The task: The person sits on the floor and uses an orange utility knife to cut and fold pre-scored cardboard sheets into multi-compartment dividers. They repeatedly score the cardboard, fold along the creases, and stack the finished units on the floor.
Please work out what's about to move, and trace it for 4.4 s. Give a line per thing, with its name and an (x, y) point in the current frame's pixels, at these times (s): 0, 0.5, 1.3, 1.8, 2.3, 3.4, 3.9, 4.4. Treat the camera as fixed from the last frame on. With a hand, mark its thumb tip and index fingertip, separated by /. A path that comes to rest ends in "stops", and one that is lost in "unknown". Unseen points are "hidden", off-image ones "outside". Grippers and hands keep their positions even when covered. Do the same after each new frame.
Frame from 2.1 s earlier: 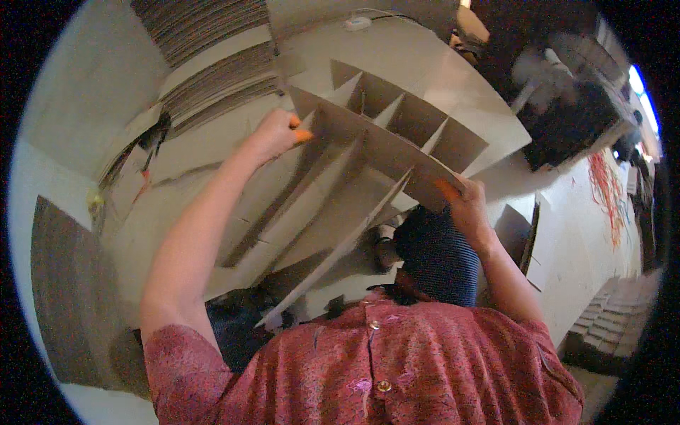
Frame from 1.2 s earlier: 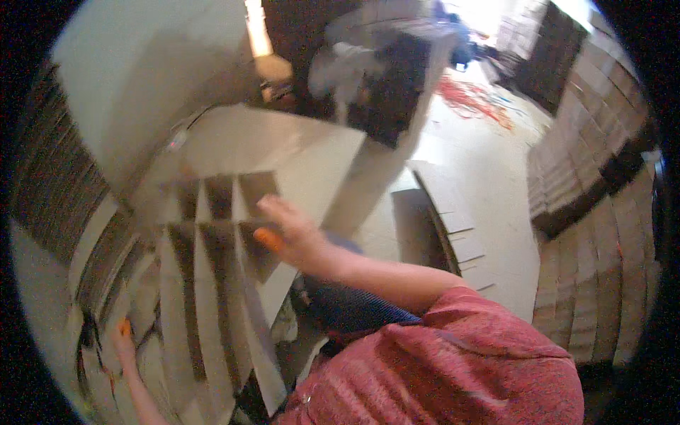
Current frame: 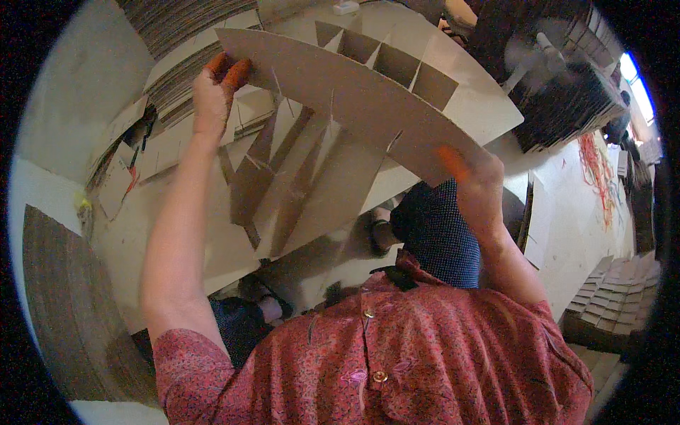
cardboard divider grid: (338, 149) (338, 149) (347, 126) (340, 130) (345, 129) (341, 123) (331, 168) (345, 128)
short slotted cardboard strip: (351, 101) (352, 121) (338, 128) (334, 123) (340, 122) stops
short slotted cardboard strip: hidden hidden hidden (186, 141) (186, 141) (195, 117) (315, 137) (314, 166)
left hand: (250, 67)/(245, 60) (265, 104)/(247, 99) (309, 154)/(297, 141) (269, 136)/(270, 118) (270, 129)/(260, 115) (204, 116)/(206, 102) (217, 112)/(204, 99) (235, 133)/(230, 126)
right hand: (440, 154)/(435, 145) (422, 160)/(419, 154) (419, 165)/(423, 139) (425, 163)/(397, 127) (431, 161)/(401, 124) (409, 125)/(408, 85) (453, 161)/(448, 154) (409, 202)/(405, 201)

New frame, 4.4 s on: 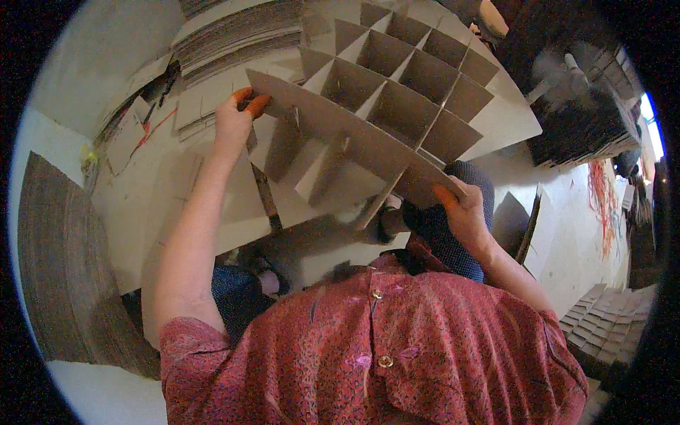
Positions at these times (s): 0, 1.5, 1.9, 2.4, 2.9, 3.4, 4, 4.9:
cardboard divider grid: (382, 106) (553, 178) (553, 274) (542, 268) (537, 263) (537, 254) (547, 242) hidden
short slotted cardboard strip: (218, 101) (218, 101) (268, 74) (308, 37) (360, 109) (329, 150) (305, 154) (358, 174)
left hand: (265, 98)/(259, 91) (288, 109)/(285, 90) (275, 80)/(274, 73) (295, 47)/(296, 36) (349, 152)/(363, 137) (320, 159)/(323, 143) (324, 185)/(332, 160) (188, 222)/(178, 227)
right hand: (435, 190)/(431, 188) (570, 177)/(584, 155) (527, 312)/(537, 299) (521, 272)/(529, 268) (512, 262)/(515, 252) (517, 272)/(523, 258) (512, 224)/(522, 212) (438, 206)/(433, 204)

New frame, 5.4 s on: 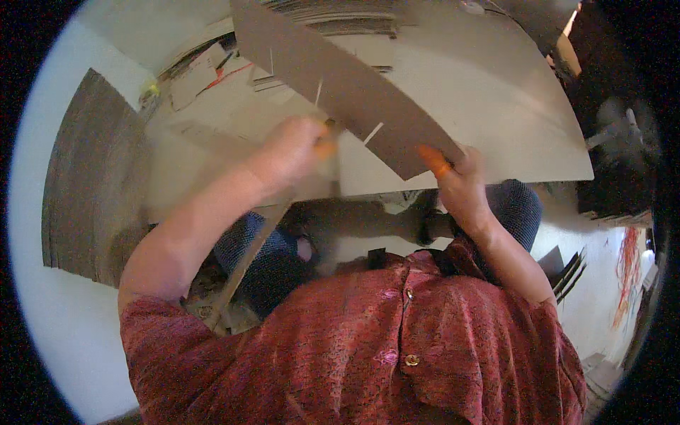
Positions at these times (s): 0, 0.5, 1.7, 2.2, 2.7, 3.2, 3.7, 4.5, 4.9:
short slotted cardboard strip: (340, 90) (377, 126) (388, 104) (382, 115) (386, 113) (377, 89) (399, 93) (478, 68) (503, 85)
long slotted cardboard strip: (271, 223) (359, 214) (386, 227) (380, 231) (380, 237) (372, 230) (384, 223) (437, 167) (446, 171)
long slotted cardboard strip: hidden (246, 161) (311, 214) (335, 202) (350, 212) (354, 195) (374, 186) (427, 131) (450, 126)
long slotted cardboard strip: hidden hidden (241, 161) (241, 161) (230, 158) (287, 179) (322, 162) (409, 117) (446, 92)
short slotted cardboard strip: (321, 56) (321, 56) (321, 56) (321, 56) (321, 56) (321, 56) (321, 56) (319, 60) (337, 48)
left hand: (333, 147)/(322, 144) (288, 155)/(276, 134) (354, 149)/(350, 146) (261, 149)/(244, 138) (237, 146)/(231, 150) (325, 104)/(312, 107) (352, 95)/(339, 100) (356, 73)/(352, 64) (370, 48)/(374, 39)
right hand: (424, 153)/(420, 149) (434, 153)/(442, 125) (450, 155)/(445, 142) (438, 145)/(423, 103) (440, 147)/(430, 120) (450, 144)/(437, 108) (463, 145)/(449, 112) (503, 79)/(495, 59) (494, 60)/(485, 61)

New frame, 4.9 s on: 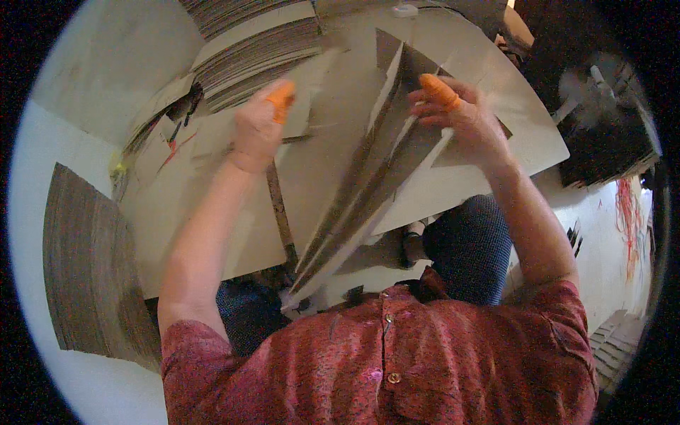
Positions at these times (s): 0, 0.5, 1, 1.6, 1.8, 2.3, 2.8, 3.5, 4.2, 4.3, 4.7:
long slotted cardboard strip: (367, 181) (367, 181) (367, 181) (367, 181) (358, 215) (354, 212) (340, 203) (340, 203) hidden hidden hidden
long slotted cardboard strip: (351, 170) (351, 170) (351, 170) (351, 170) (351, 170) (351, 170) (322, 178) (323, 157) hidden hidden hidden
short slotted cardboard strip: (260, 117) (448, 68) (439, 104) (427, 127) (422, 126) (428, 127) (419, 131) (427, 111) hidden hidden hidden
short slotted cardboard strip: hidden (262, 124) (262, 124) (262, 124) (262, 124) (262, 124) (262, 124) (255, 123) (354, 83) (396, 99) (418, 126)
left hand: (294, 106)/(297, 94) (327, 166)/(320, 164) (292, 168)/(288, 170) (379, 161)/(362, 142) (386, 161)/(374, 153) (388, 157)/(378, 158) (338, 136)/(324, 131) (286, 131)/(284, 113) (353, 118)/(371, 98) (388, 138)/(407, 115) (320, 80)/(314, 74)
right hand: (427, 81)/(420, 82) (527, 137)/(525, 120) (515, 161)/(513, 149) (488, 178)/(485, 172) (486, 186)/(483, 182) (486, 187)/(482, 183) (497, 186)/(500, 161) (498, 145)/(491, 125) (474, 108)/(457, 96) (478, 107)/(462, 99) (504, 171)/(499, 163)

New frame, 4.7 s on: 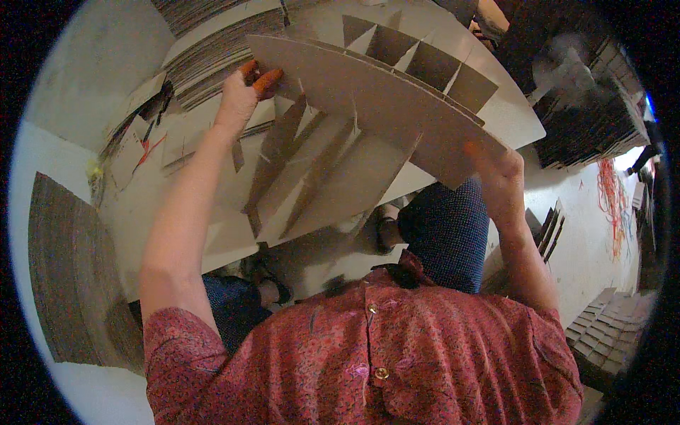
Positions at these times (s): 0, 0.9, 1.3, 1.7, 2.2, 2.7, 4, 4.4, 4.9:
short slotted cardboard strip: (372, 106) (382, 123) (398, 132) (399, 128) (399, 122) (400, 116) (400, 116) hidden hidden
short slotted cardboard strip: (197, 138) (197, 138) (235, 82) (342, 125) (353, 111) (354, 134) (351, 173) hidden hidden
cardboard divider grid: (351, 143) (383, 118) (417, 119) (432, 98) (432, 98) (394, 114) (394, 125) (422, 155) (585, 257)
left hand: (278, 70)/(273, 65) (261, 115)/(262, 113) (220, 106)/(224, 91) (289, 155)/(269, 113) (236, 78)/(232, 67) (265, 96)/(260, 86) (267, 162)/(245, 140) (385, 186)/(377, 150) (298, 169)/(296, 153)
right hand: (469, 148)/(463, 140) (451, 164)/(442, 139) (412, 161)/(428, 120) (430, 162)/(417, 155) (470, 162)/(463, 143) (444, 186)/(439, 177) (462, 186)/(483, 154) (411, 186)/(414, 152) (584, 273)/(603, 250)

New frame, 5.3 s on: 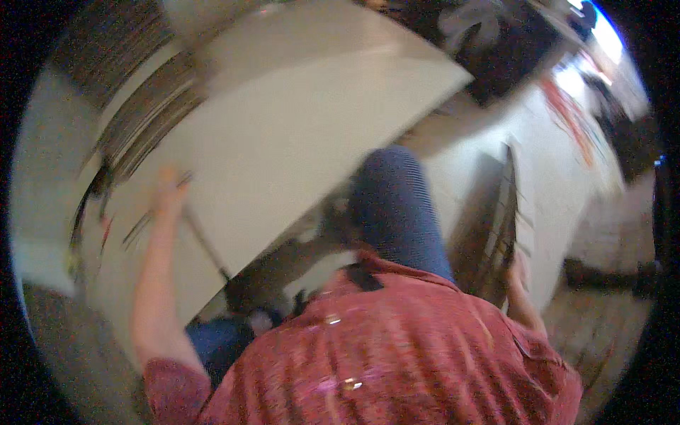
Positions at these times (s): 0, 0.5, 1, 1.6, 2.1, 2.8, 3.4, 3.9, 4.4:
cardboard divider grid: (515, 228) (519, 215) (510, 197) (510, 197) (510, 197) (510, 197) hidden hidden hidden
short slotted cardboard strip: (143, 202) (163, 167) (242, 195) (244, 205) (160, 220) (194, 241) (254, 188) (251, 174) (249, 177)
long slotted cardboard strip: hidden hidden (145, 309) (155, 297) (201, 320) (220, 328) (308, 252) (296, 264) (296, 269)
left hand: (183, 184)/(171, 166) (196, 143)/(193, 139) (295, 234)/(299, 212) (160, 276)/(159, 277) (234, 242)/(227, 242) (259, 227)/(253, 233) unknown
right hand: (511, 254)/(513, 248) (511, 261)/(522, 254) (359, 173)/(346, 175) (347, 195)/(341, 194) (295, 188)/(291, 184) (311, 198)/(314, 196) (376, 168)/(372, 169) (371, 163)/(370, 161) (370, 167)/(368, 167)

